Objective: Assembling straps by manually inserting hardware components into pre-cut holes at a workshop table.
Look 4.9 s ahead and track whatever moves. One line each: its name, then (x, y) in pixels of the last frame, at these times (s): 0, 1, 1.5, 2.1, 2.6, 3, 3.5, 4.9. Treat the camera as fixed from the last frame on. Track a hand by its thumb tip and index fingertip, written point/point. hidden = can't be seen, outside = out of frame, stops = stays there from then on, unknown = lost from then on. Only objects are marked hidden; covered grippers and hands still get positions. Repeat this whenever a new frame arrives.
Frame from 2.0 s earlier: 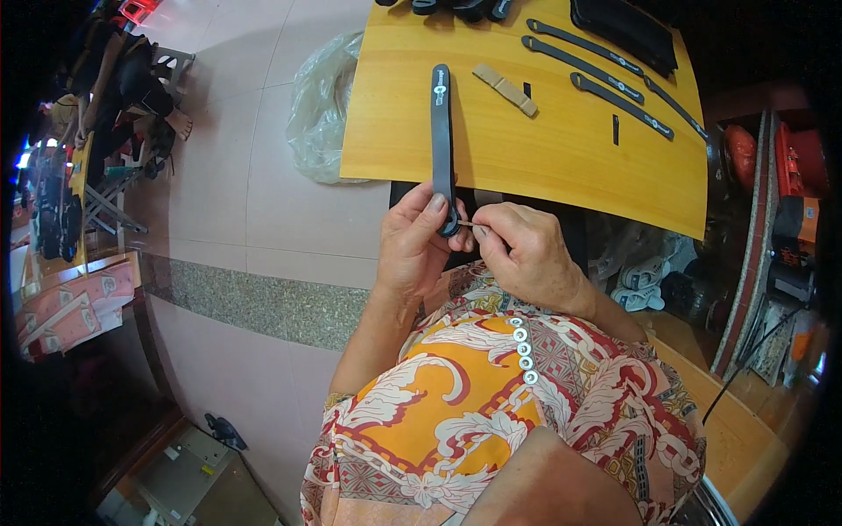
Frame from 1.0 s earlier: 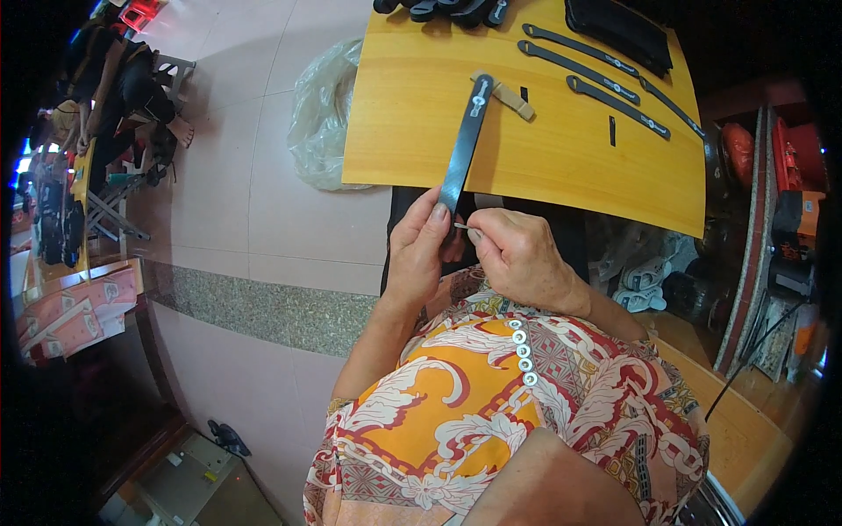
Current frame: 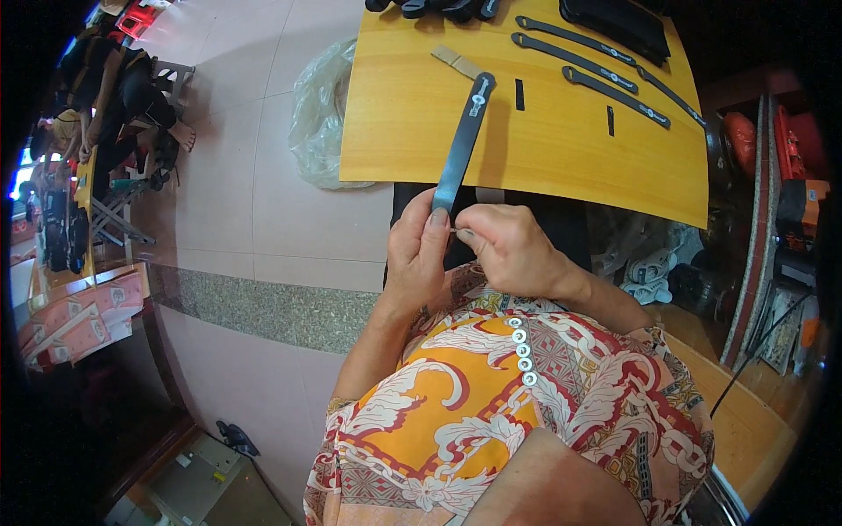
black hook-and-loop strap: (460, 153) (471, 159) (466, 169) (464, 178) (458, 168) (454, 172) (412, 152) (409, 173)
black hook-and-loop strap: (463, 147) (474, 154) (469, 164) (465, 173) (459, 162) (455, 167) (409, 147) (406, 168)
small pointed pick tool: (458, 231) (460, 246) (458, 275) (454, 255) (449, 258) (450, 260) (438, 241) (439, 228)
left hand: (442, 213)/(451, 193) (449, 225)/(456, 206) (439, 246)/(445, 224) (443, 216)/(448, 237) (439, 212)/(443, 230) (438, 212)/(440, 231) (407, 187)/(421, 197) (444, 240)/(423, 197)
right hand: (468, 236)/(473, 237) (463, 253)/(473, 252) (460, 274)/(469, 284) (465, 260)/(468, 260) (456, 274)/(462, 277) (458, 264)/(471, 261) (445, 250)/(453, 250) (446, 225)/(432, 216)

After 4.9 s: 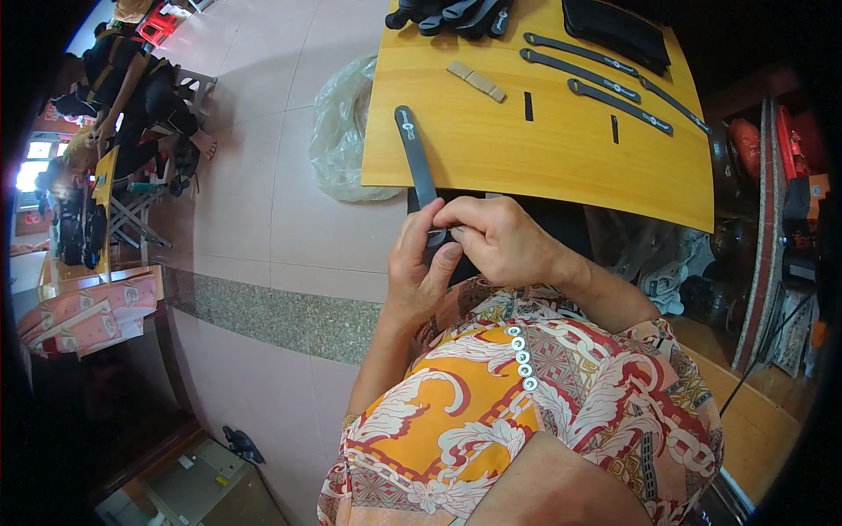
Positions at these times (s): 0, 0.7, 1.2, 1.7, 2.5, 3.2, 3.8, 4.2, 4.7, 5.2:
black hook-and-loop strap: (422, 179) (403, 180) (415, 167) (415, 168) (403, 166) (433, 204) (443, 177) (513, 212) (413, 123) (394, 90)
black hook-and-loop strap: (420, 174) (402, 175) (416, 162) (416, 162) (405, 160) (439, 120) (440, 154) (516, 156) (777, 178) (685, 183)
left hand: (455, 243)/(435, 202) (433, 234)/(409, 224) (418, 232)/(428, 219) (429, 233)/(408, 207) (403, 229)/(408, 218) (440, 235)/(450, 225) (430, 219)/(443, 196) (493, 241)/(508, 222) (402, 173)/(409, 165) (388, 120)/(370, 106)
right hand: (456, 228)/(443, 218) (429, 221)/(417, 227) (436, 223)/(417, 220) (428, 214)/(414, 223) (417, 218)/(399, 209) (424, 172)/(410, 177) (452, 226)/(441, 211) (525, 128)/(536, 146) (763, 170)/(763, 182) (670, 161)/(674, 165)

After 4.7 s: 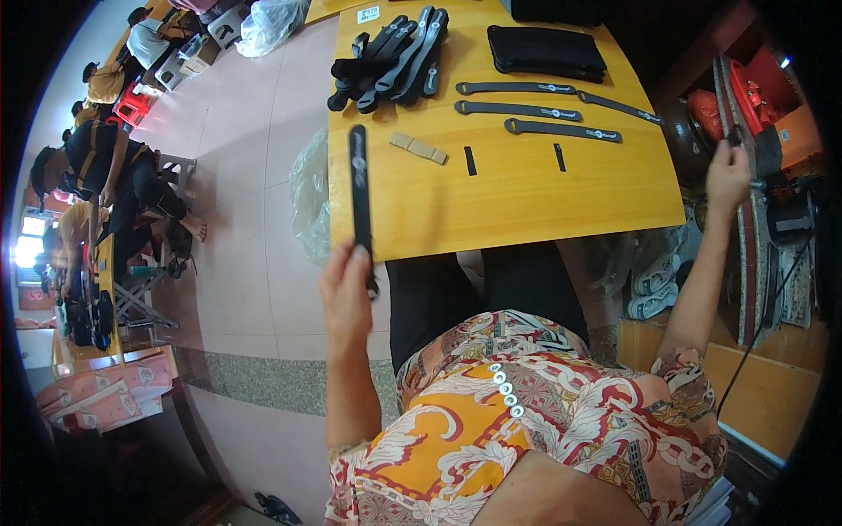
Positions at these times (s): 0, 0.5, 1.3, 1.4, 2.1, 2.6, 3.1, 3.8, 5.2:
black hook-and-loop strap: (362, 210) (344, 177) stops
black hook-and-loop strap: (734, 139) (642, 180) (658, 178) (656, 179) (564, 210) (555, 210) (518, 152) stops
black hook-and-loop strap: (563, 129) (563, 129) (563, 129) (563, 129) (563, 129) (563, 129) (563, 129) (563, 129) (546, 140)
small pointed pick tool: hidden hidden hidden hidden hidden hidden (583, 145) (576, 148) (626, 147)
left hand: (364, 254)/(370, 243) (347, 202)/(329, 191) (436, 210)/(441, 187) (461, 315)/(468, 304) (474, 222)/(471, 206) (496, 210)/(487, 200) (441, 160)/(436, 155) (447, 168)/(448, 161) (468, 137)/(465, 132)
right hand: (718, 137)/(721, 149) (622, 164)/(628, 167) (637, 164)/(641, 170) (638, 163)/(643, 169) (533, 235)/(542, 219) (607, 221)/(616, 214) (578, 147)/(579, 146) (570, 153)/(582, 154) (613, 145)/(611, 139)

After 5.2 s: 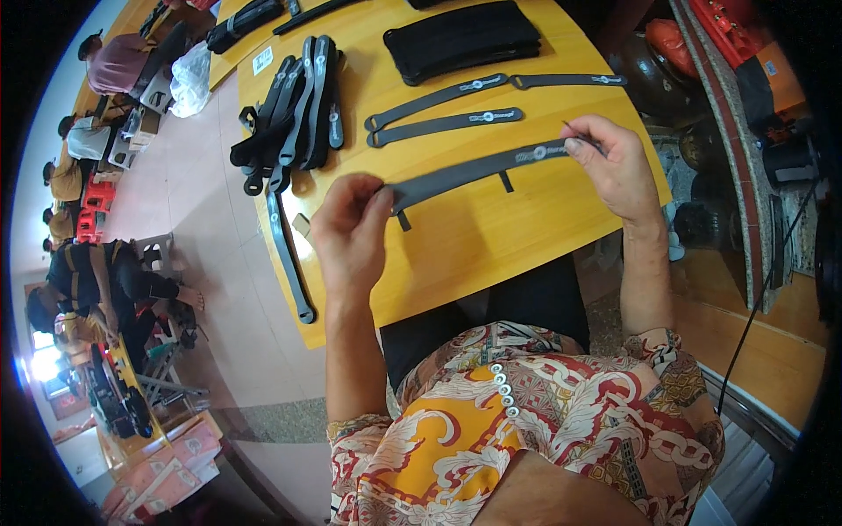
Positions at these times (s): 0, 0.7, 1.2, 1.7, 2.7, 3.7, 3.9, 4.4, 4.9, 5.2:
black hook-and-loop strap: (480, 167) (458, 191) (463, 189) (462, 190) (456, 186) stops
black hook-and-loop strap: (443, 124) (443, 124) (443, 124) (443, 124) (443, 124) (437, 138) (439, 138) (451, 155) (460, 205) (460, 197)
small pointed pick tool: (587, 139) (547, 156) (555, 159) (549, 159) (527, 117) (506, 120) (511, 117) (557, 118) (567, 163) (552, 157)
left hand: (389, 190)/(384, 186) (384, 221)/(379, 217) (384, 221)/(380, 220) (382, 221)/(377, 221) (352, 188)/(348, 181) (371, 167)/(363, 160) (372, 167)/(364, 159) (369, 167)/(368, 158) (388, 242)/(383, 234) (389, 234)/(387, 226)
right hand: (569, 141)/(566, 132) (532, 158)/(531, 155) (536, 161)/(535, 156) (532, 161)/(533, 158) (525, 118)/(525, 108) (506, 118)/(503, 112) (509, 117)/(507, 112) (534, 122)/(528, 112) (548, 167)/(543, 161) (537, 159)/(535, 154)

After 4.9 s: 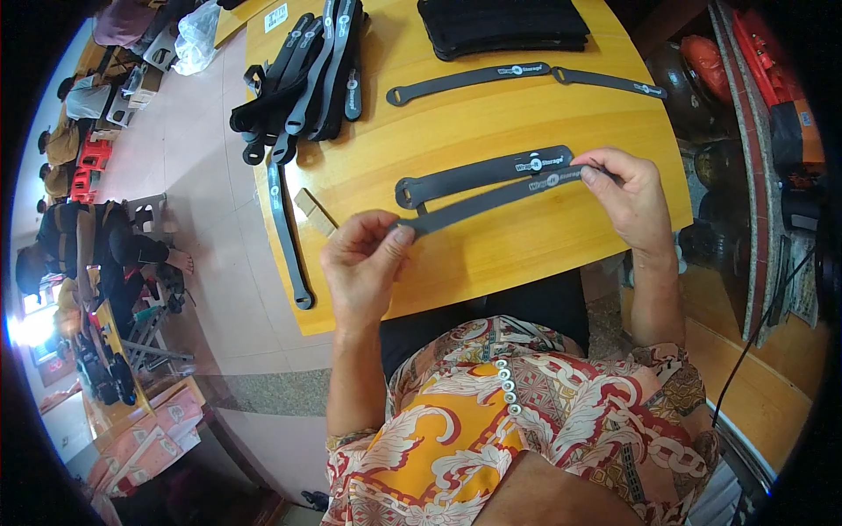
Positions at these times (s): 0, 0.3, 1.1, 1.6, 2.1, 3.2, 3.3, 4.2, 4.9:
black hook-and-loop strap: (489, 200) (487, 190) (485, 188) (485, 187) stops
black hook-and-loop strap: (610, 82) (610, 82) (610, 82) (610, 82) (610, 82) (613, 88) (625, 110) (502, 218) (486, 192)
small pointed pick tool: (605, 172) (586, 160) (581, 162) (581, 162) (574, 163) hidden hidden (592, 214) (584, 162)
left hand: (404, 229)/(398, 220) (404, 220)/(402, 210) (400, 209)/(397, 211) (398, 209)/(394, 209) (395, 208)/(392, 206) (452, 265)/(442, 246) (453, 268)/(443, 248) (409, 252)/(407, 240) (399, 209)/(396, 205)
right hand: (585, 173)/(580, 165) (571, 160)/(568, 154) (570, 161)/(573, 168) (569, 165)/(574, 169) (565, 166)/(574, 171) (595, 85)/(596, 71) (604, 95)/(607, 83) (580, 218)/(578, 208) (570, 165)/(570, 162)

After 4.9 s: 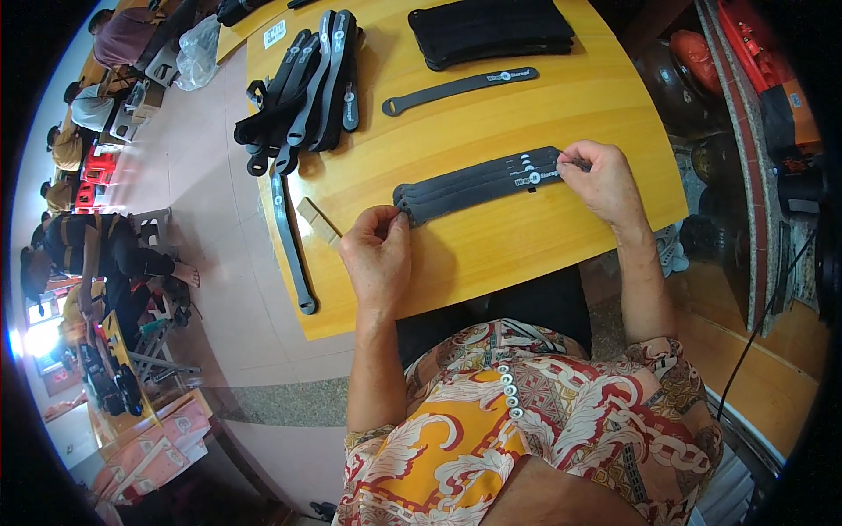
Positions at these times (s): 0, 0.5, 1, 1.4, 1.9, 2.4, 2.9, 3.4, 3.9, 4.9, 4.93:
black hook-and-loop strap: (459, 85) (459, 85) (459, 85) (459, 85) (459, 85) (453, 89) (469, 93) (495, 214) (485, 202) stops
small pointed pick tool: (576, 162) (571, 164) (572, 165) (567, 163) (593, 145) (572, 111) (550, 79) (587, 187) (580, 173) stops
left hand: (398, 215)/(395, 212) (395, 218)/(393, 217) (397, 217)/(395, 215) (399, 214)/(391, 218) (389, 214)/(382, 216) (384, 116)/(381, 113) (392, 125)/(384, 115) (408, 247)/(410, 242) (403, 228)/(401, 226) stops
right hand: (563, 165)/(563, 163) (559, 167)/(562, 163) (561, 167)/(564, 163) (557, 168)/(565, 159) (572, 145)/(574, 140) (522, 78)/(525, 66) (543, 83)/(555, 80) (575, 192)/(572, 185) (565, 176)/(565, 173) stops

